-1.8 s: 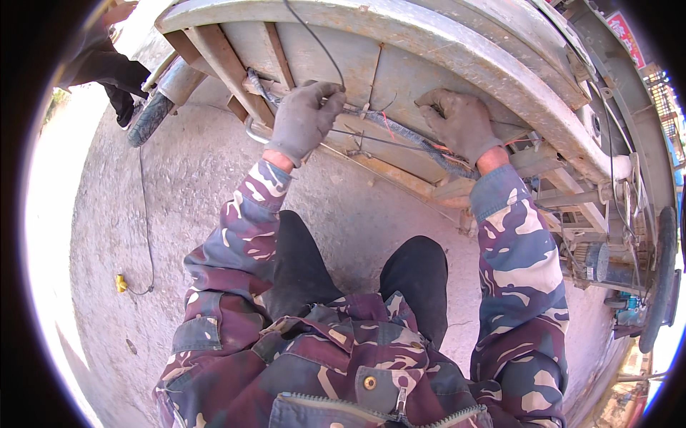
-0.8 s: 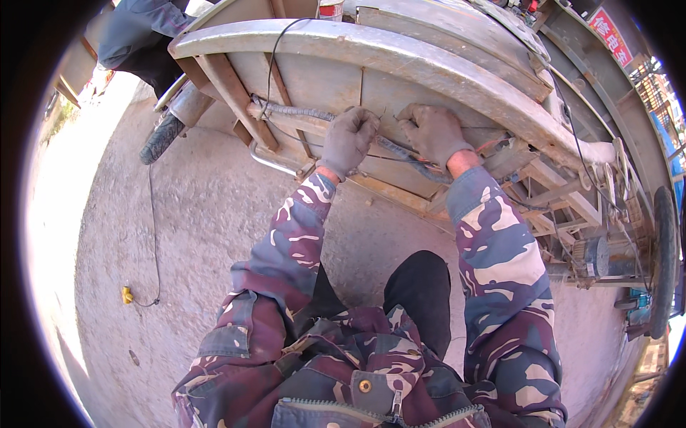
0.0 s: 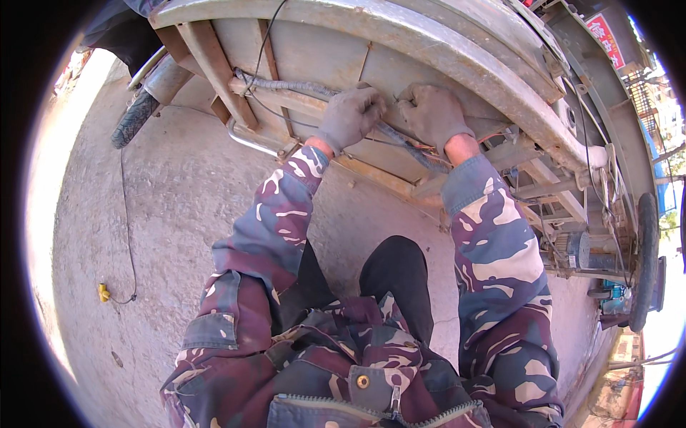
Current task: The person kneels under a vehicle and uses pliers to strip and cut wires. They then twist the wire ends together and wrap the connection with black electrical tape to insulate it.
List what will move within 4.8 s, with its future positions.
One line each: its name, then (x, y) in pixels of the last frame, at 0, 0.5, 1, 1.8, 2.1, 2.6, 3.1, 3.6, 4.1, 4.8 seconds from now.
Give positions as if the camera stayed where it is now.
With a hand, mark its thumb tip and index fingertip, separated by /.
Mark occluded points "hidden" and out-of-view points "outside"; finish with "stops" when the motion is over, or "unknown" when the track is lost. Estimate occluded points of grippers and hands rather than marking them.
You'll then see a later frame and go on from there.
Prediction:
grey corrugated wiring harness: (386, 129) (386, 129) (386, 129) (386, 129) (386, 129) (386, 129) (386, 129) (386, 129) (386, 129) (335, 110)
left hand: (379, 105)/(378, 104) (379, 109)/(376, 110) (380, 102)/(381, 101) (382, 103)/(390, 93) (385, 103)/(392, 95) (386, 102)/(389, 94) (388, 102)/(392, 94) (388, 103)/(391, 98) (377, 108)/(381, 105) (237, 73)/(237, 86)

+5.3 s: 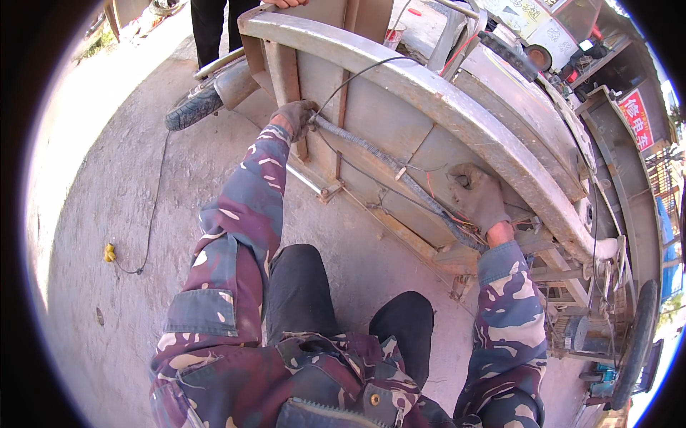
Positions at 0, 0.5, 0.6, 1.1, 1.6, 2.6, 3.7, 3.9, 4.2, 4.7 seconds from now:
thin dark wire: (517, 208) (514, 207) (515, 207) (518, 208) (517, 205) (514, 207) (493, 200) (497, 199) (503, 201) (508, 201)
grey corrugated wiring harness: (390, 164) (389, 170) (390, 170) (390, 172) (389, 171) (415, 184) (431, 199) stops
left hand: (311, 104)/(316, 111) (310, 108)/(311, 110) (308, 102)/(311, 110) (307, 103)/(312, 114) (309, 104)/(308, 121) (403, 180)/(402, 169) (401, 173)/(404, 168) (408, 168)/(411, 163) (419, 169)/(424, 163) (423, 175)/(425, 168)
right hand: (453, 184)/(452, 175) (453, 185)/(454, 177) (452, 184)/(453, 176) (452, 185)/(453, 179) (452, 183)/(452, 176) (452, 185)/(451, 177) (440, 176)/(438, 168) (443, 172)/(441, 165) (446, 175)/(445, 167) (445, 174)/(447, 168)

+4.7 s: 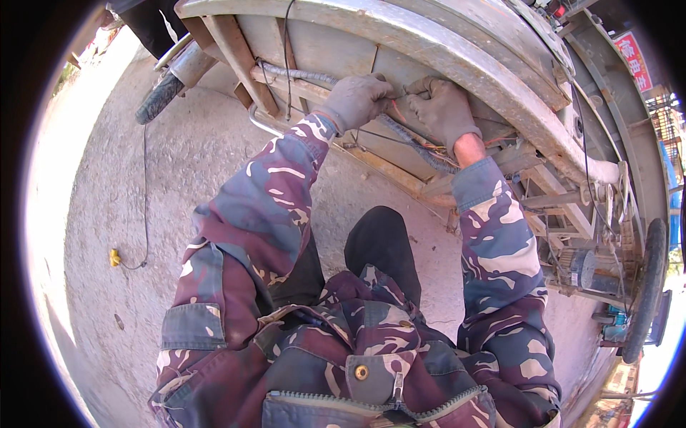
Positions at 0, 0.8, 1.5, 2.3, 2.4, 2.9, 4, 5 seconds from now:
thin dark wire: (487, 120) (486, 119) (483, 119) (480, 117) (480, 116) (477, 115) (476, 114) (450, 109)
left hand: (388, 103)/(390, 96) (388, 101)/(389, 95) (389, 101)/(389, 95) (392, 101)/(391, 95) (392, 101)/(393, 93) (411, 93)/(396, 85) (397, 101)/(397, 93) (381, 99)/(390, 105)
right hand: (410, 98)/(413, 93) (405, 98)/(407, 93) (405, 99)/(409, 94) (406, 97)/(410, 97) (408, 96)/(413, 95) (407, 99)/(415, 97) (406, 100)/(412, 98) (407, 121)/(408, 113)

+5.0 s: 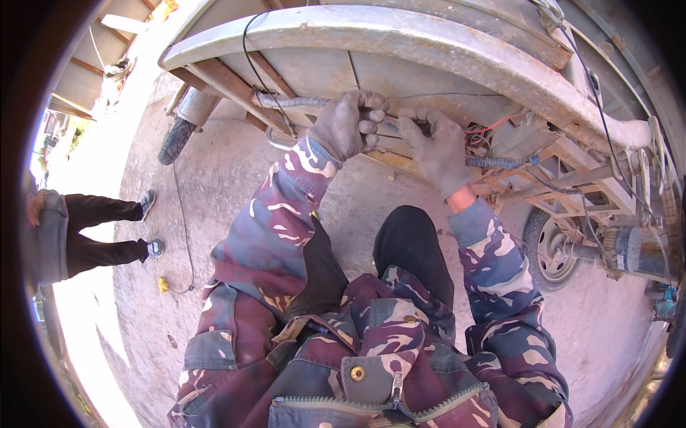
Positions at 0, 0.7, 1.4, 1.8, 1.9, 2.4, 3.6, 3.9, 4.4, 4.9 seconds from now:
left hand: (371, 101)/(381, 105) (366, 91)/(376, 103) (371, 88)/(376, 103) (361, 101)/(366, 85) (360, 103)/(368, 83) (372, 98)/(371, 88) (361, 97)/(375, 90) (367, 91)/(368, 102) (365, 99)/(375, 80) (366, 95)/(365, 102)
right hand: (402, 119)/(402, 109) (370, 105)/(366, 92) (379, 99)/(376, 92) (379, 101)/(375, 96) (379, 101)/(374, 96) (376, 97)/(371, 93) (378, 99)/(373, 98) (375, 104)/(376, 92) stops

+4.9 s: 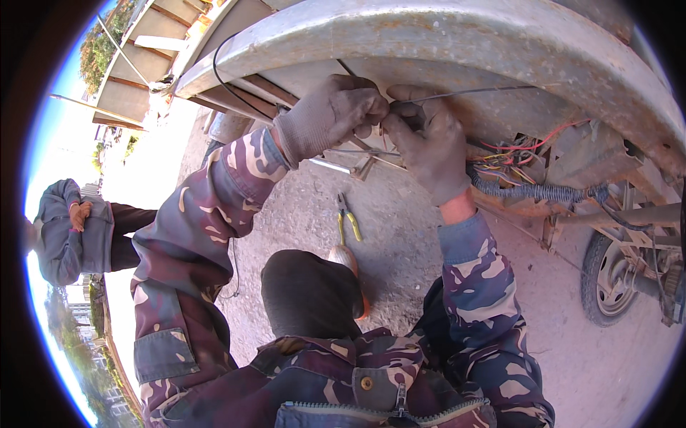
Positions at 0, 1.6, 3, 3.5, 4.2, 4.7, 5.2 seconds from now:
yellow-handled pliers: (345, 215) (345, 215) (322, 224) (308, 131) (321, 104) (323, 101) (319, 124)
thin dark wire: (461, 92) (474, 99) (482, 95) (479, 93) (478, 86) stops
left hand: (373, 110)/(376, 117) (344, 213)/(327, 212) (306, 253)/(332, 247) (262, 158)/(285, 133) (262, 117)/(292, 95) (266, 113)/(296, 93) (297, 156)/(289, 139)
right hand: (388, 118)/(392, 96) (397, 118)/(401, 97) (392, 111)/(391, 107) (391, 113)/(387, 111) (389, 112)/(390, 104) (388, 113)/(388, 98) (387, 114)/(387, 107)

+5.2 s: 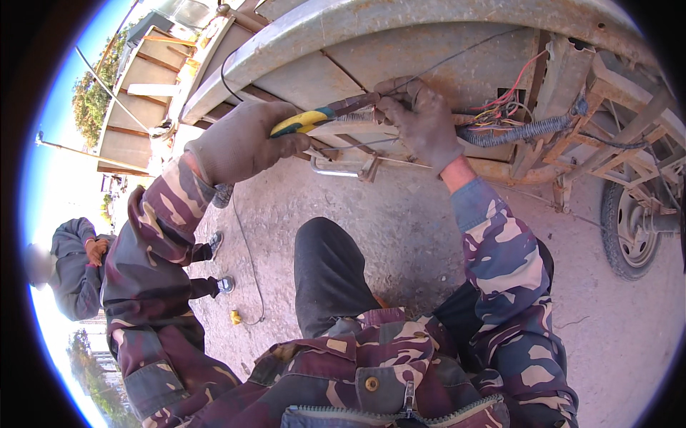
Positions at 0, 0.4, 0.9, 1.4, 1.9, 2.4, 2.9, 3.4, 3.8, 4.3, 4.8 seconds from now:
yellow-handled pliers: (322, 116) (331, 144) (309, 135) (323, 111) (330, 127) (329, 154) (319, 126) (348, 195) (408, 254) (401, 271) (401, 271)
left hand: (306, 143)/(297, 133) (305, 140)/(313, 177) (281, 170)/(298, 139) (290, 131)/(304, 113) (315, 157)/(310, 157) (311, 189)/(334, 170) (289, 155)/(308, 126) (329, 221)/(342, 200) (391, 261)/(398, 256) (407, 256)/(410, 248) (415, 256)/(416, 249)
right hand: (380, 100)/(379, 95) (383, 102)/(379, 97) (379, 97)/(376, 92) (382, 98)/(380, 90) (383, 100)/(379, 94) (385, 99)/(379, 94) (386, 101)/(380, 90) (380, 108)/(382, 91) (378, 105)/(389, 96) (394, 99)/(396, 94) (397, 92)/(396, 90)

